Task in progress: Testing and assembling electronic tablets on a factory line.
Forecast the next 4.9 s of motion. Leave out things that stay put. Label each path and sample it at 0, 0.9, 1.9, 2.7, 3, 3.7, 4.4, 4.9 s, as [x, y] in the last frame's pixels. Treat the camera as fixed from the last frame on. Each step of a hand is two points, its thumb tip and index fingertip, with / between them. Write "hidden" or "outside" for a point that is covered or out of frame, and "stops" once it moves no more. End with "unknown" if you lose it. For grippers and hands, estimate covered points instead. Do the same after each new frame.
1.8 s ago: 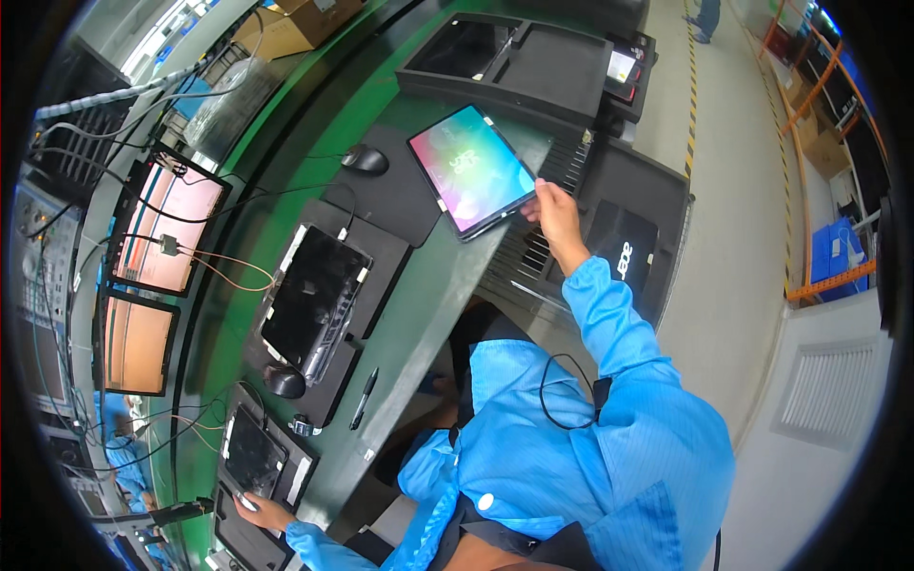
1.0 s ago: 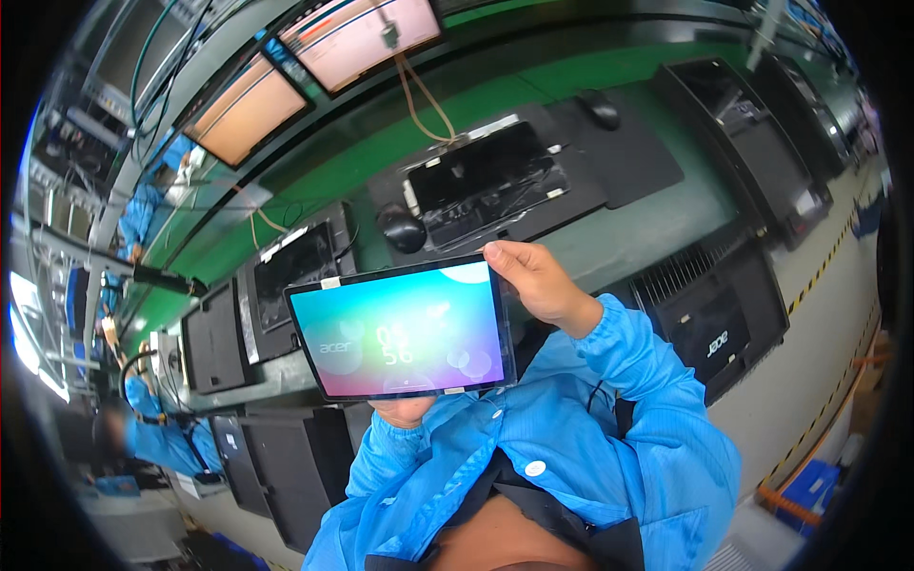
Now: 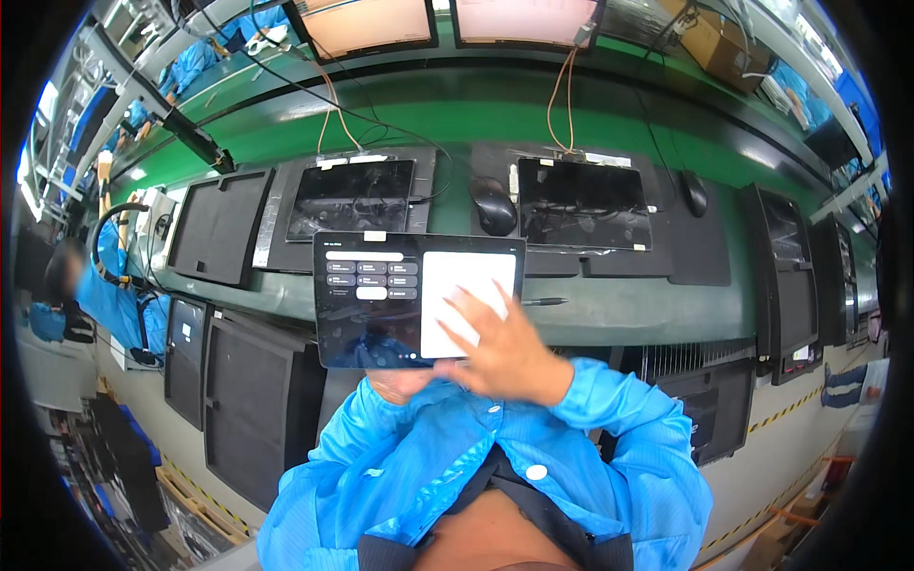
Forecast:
black Acer tablet: [418, 300] [421, 302] [417, 311] [414, 302] [410, 303] [410, 314] [395, 318] [407, 320]
left hand: [373, 317]/[420, 292] [365, 321]/[412, 297] [371, 327]/[418, 298] [424, 363]/[433, 318] [362, 330]/[404, 306] [366, 331]/[411, 305] [366, 325]/[417, 294] [367, 326]/[419, 297]
right hand: [451, 377]/[442, 332] [446, 400]/[431, 363] [436, 367]/[427, 326] [441, 388]/[436, 355] [435, 399]/[418, 367] [428, 370]/[420, 328] [427, 342]/[434, 261] [445, 316]/[459, 258]

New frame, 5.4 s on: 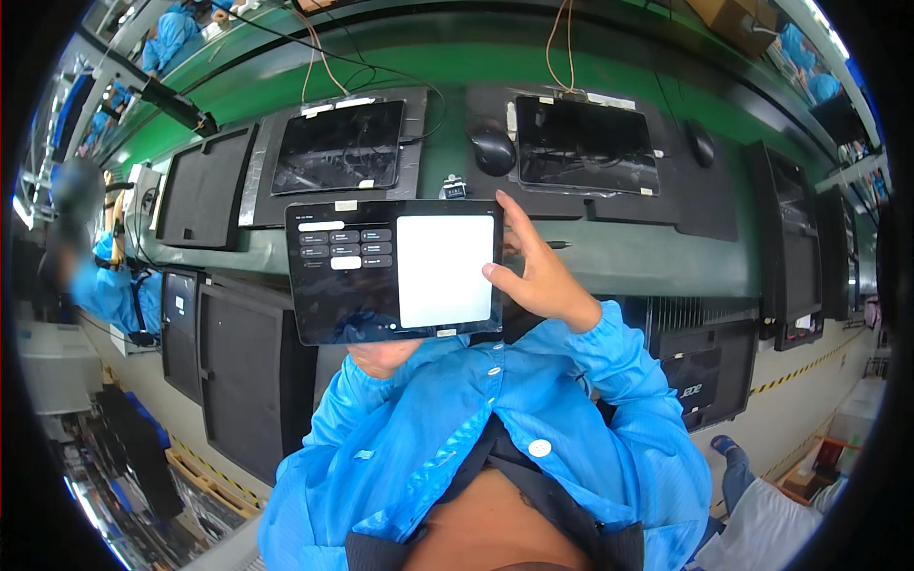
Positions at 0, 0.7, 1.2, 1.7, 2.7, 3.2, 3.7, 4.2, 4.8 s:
black Acer tablet: [396, 271] [401, 266] [398, 269] [548, 247] [741, 244] stops
black tablet with protective film: [586, 144] [586, 144] [586, 144] [586, 144] [586, 144] [601, 138] [190, 189] [229, 188] [228, 167]
black USB cable: hidden hidden hidden hidden [655, 97] [672, 86] [660, 106] [648, 125] [648, 125]
left hand: [353, 289]/[399, 254] [440, 315]/[415, 275] [438, 313]/[418, 278] [509, 278]/[523, 260] [599, 212]/[592, 165] [591, 178]/[603, 145] [176, 191]/[164, 186] [206, 185]/[207, 192] [256, 143]/[252, 134]
right hand: [488, 274]/[504, 197] [482, 265]/[502, 197] [454, 270]/[486, 192] [631, 259]/[610, 246] [659, 168]/[658, 153] [702, 138]/[704, 122] [629, 212]/[631, 186] [648, 204]/[652, 185] [711, 205]/[726, 194]

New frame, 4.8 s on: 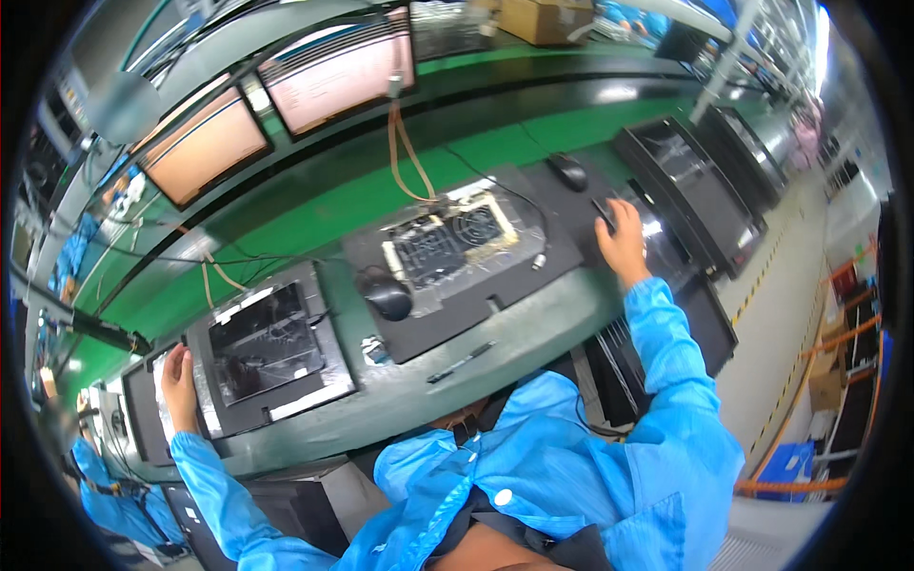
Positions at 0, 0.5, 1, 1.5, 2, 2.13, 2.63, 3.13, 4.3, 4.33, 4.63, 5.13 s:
black Acer tablet: [657, 240] [657, 240] [657, 240] [649, 248] [619, 267] [523, 332] [360, 380] [362, 384] [486, 243] [483, 242] [466, 246] [465, 247]
black USB cable: [517, 197] [517, 197] [517, 197] [517, 197] [517, 197] [517, 197] [514, 235] [488, 263] [531, 160] stops
left hand: [187, 362]/[180, 352] [449, 389]/[449, 388] [443, 387]/[446, 387] [435, 388]/[437, 388] [525, 406]/[524, 349] [504, 386]/[499, 342] [353, 434]/[343, 405] [356, 433]/[346, 408] [476, 331]/[451, 307] [462, 318]/[428, 283] [452, 319]/[398, 262] [445, 321]/[405, 271]
right hand: [600, 224]/[609, 204] [554, 183]/[561, 159] [571, 180]/[580, 158] [640, 316]/[655, 278] [634, 335]/[630, 315] [572, 370]/[564, 363] [496, 331]/[488, 320] [469, 364]/[458, 353] [557, 229]/[542, 227] [554, 224]/[539, 224] [526, 230]/[525, 225] [533, 267]/[523, 238]

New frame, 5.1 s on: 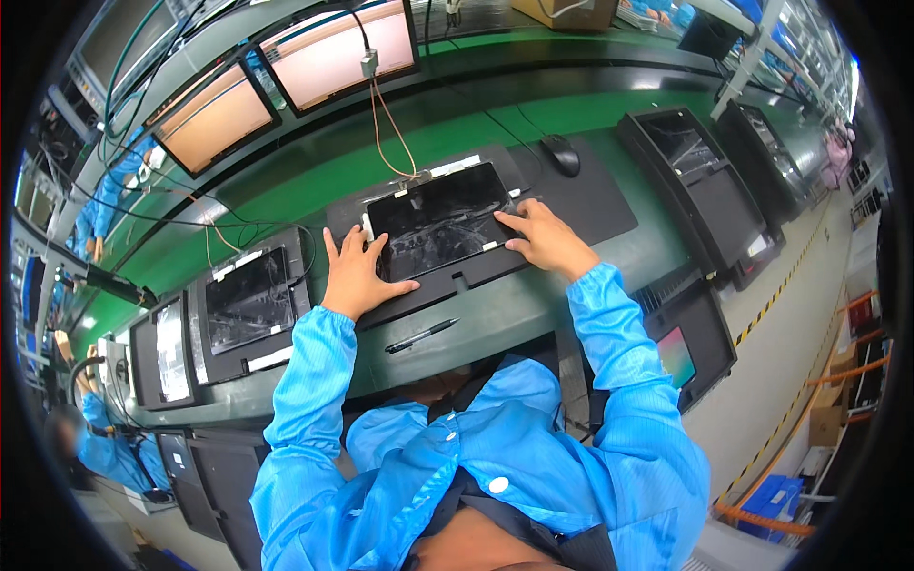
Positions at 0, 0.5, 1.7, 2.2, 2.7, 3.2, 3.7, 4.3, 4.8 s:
black Acer tablet: [671, 361] [671, 361] [660, 375] [665, 373] [538, 372] [327, 349] [288, 353] [280, 349] [280, 349]
left hand: [416, 292]/[384, 240] [417, 284]/[388, 239] [388, 370]/[391, 367] [382, 363]/[385, 357] [408, 381]/[471, 349] [267, 402]/[300, 345] [255, 407]/[285, 346] [252, 408]/[278, 343] [257, 407]/[282, 350]
right hand: [512, 248]/[505, 217] [506, 255]/[494, 224] [671, 380]/[686, 382] [692, 378]/[690, 378] [529, 313]/[517, 286] [417, 334]/[398, 282] [360, 370]/[342, 320] [356, 413]/[329, 372] [340, 425]/[312, 392]

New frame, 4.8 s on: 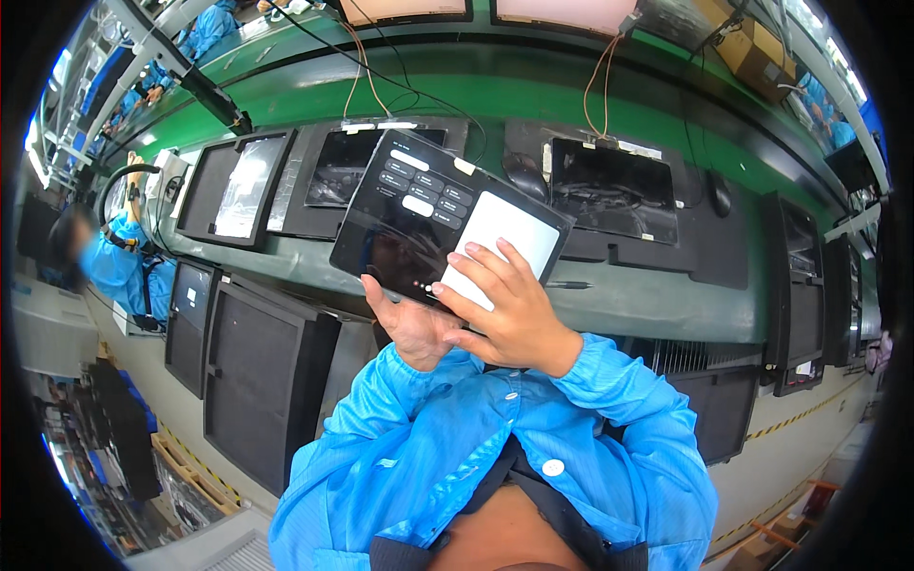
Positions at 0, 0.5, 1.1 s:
black Acer tablet: [450, 233] [459, 255] [472, 260]
left hand: [353, 283]/[419, 234] [377, 282]/[434, 243] [406, 278]/[449, 244]
right hand: [451, 340]/[444, 293] [529, 244]/[545, 195] [496, 281]/[534, 203]

